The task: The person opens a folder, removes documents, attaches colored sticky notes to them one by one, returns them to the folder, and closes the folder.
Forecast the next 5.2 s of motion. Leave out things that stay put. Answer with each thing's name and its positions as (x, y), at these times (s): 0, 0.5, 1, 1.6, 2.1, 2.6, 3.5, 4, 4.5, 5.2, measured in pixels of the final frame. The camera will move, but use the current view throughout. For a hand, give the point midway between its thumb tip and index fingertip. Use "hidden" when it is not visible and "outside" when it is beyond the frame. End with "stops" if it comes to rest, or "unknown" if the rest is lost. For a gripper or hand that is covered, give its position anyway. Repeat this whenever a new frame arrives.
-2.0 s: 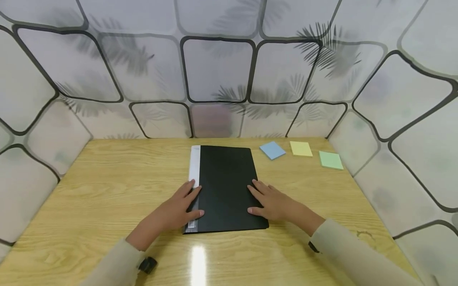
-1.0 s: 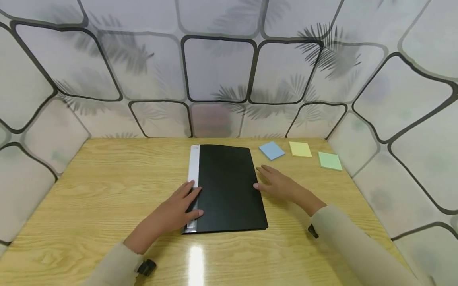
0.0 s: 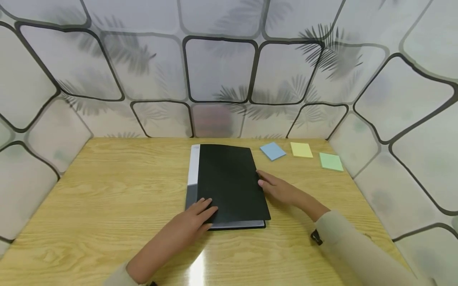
black folder: (225, 186) (224, 177) (188, 190) (180, 184) (180, 187) (181, 187) (179, 194) stops
left hand: (214, 217) (207, 208) (178, 204) (157, 205) (130, 210) (133, 216) (193, 180) (193, 180) (192, 179) (193, 164)
right hand: (257, 175) (250, 190) stops

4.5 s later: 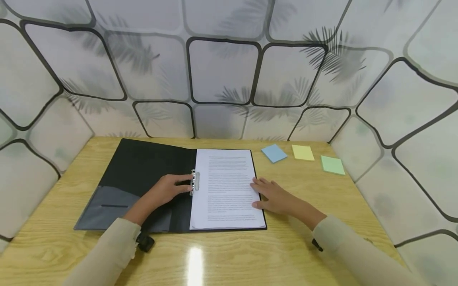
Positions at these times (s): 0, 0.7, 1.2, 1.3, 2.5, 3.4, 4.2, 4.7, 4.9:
black folder: (181, 202) (181, 202) (181, 202) (181, 202) (181, 202) (180, 187) (138, 180) (104, 172) (97, 169)
left hand: (193, 181) (194, 165) (196, 161) (195, 161) (137, 222) (151, 211) (102, 201) (59, 190) (49, 185)

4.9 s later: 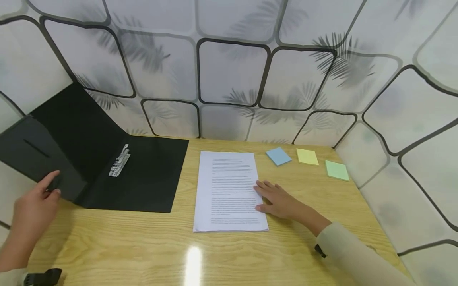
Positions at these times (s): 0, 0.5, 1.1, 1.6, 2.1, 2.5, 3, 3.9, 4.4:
blue sticky note pad: (279, 156) (279, 156) (279, 156) (279, 156) (279, 156) (279, 156) (277, 156) (273, 158) (238, 176)
left hand: (57, 178) (45, 176) (131, 178) (200, 195) (201, 199) (201, 200) (201, 200) (202, 195) (223, 178)

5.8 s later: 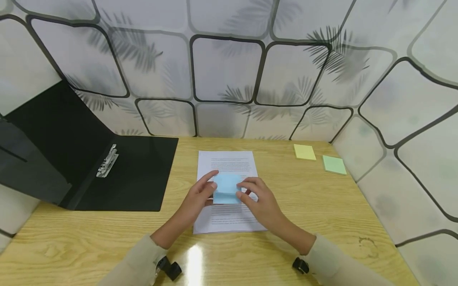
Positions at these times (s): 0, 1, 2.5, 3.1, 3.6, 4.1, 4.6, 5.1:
blue sticky note pad: (228, 188) (230, 202) (151, 229) (139, 236) (133, 230) stops
single blue sticky note: hidden hidden (255, 175) (254, 177) (255, 181) (242, 185) (230, 185) (232, 193)
left hand: (218, 177) (225, 190) (143, 220) (131, 228) (130, 221) (205, 187) (225, 178) (221, 180)
right hand: (236, 191) (233, 203) (261, 173) (259, 176) (260, 179) (247, 184) (240, 193) (238, 184)

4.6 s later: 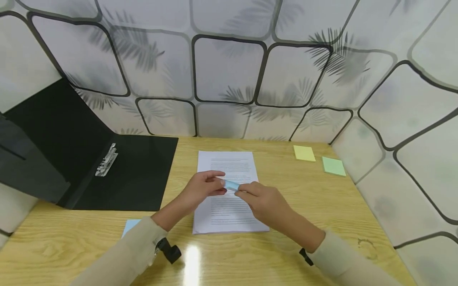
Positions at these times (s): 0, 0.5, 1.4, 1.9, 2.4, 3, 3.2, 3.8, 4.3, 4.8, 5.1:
single blue sticky note: (230, 185) (232, 193) (214, 205) (213, 204) (213, 204) (214, 202) (214, 202) (214, 207) stops
left hand: (225, 178) (221, 180) (203, 195) (205, 194) (207, 193) (204, 194) stops
right hand: (240, 194) (238, 184) (222, 195) (219, 195) (216, 195) (226, 194) (226, 194) (227, 194) (263, 160) (297, 151) (302, 149)

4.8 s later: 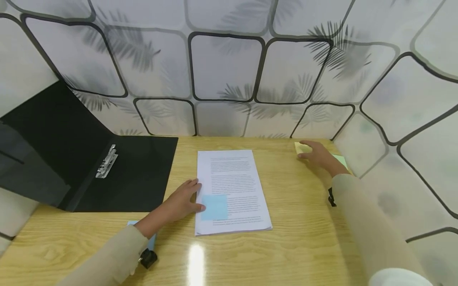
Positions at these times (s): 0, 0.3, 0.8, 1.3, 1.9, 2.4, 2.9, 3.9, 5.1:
yellow sticky note pad: (303, 149) (303, 149) (305, 150) (307, 152) (287, 151) (258, 172) (235, 196) (231, 196) (224, 193)
right hand: (298, 148) (303, 146) (304, 147) (306, 144) (286, 142) (257, 162) (233, 184) (233, 194) (232, 197)

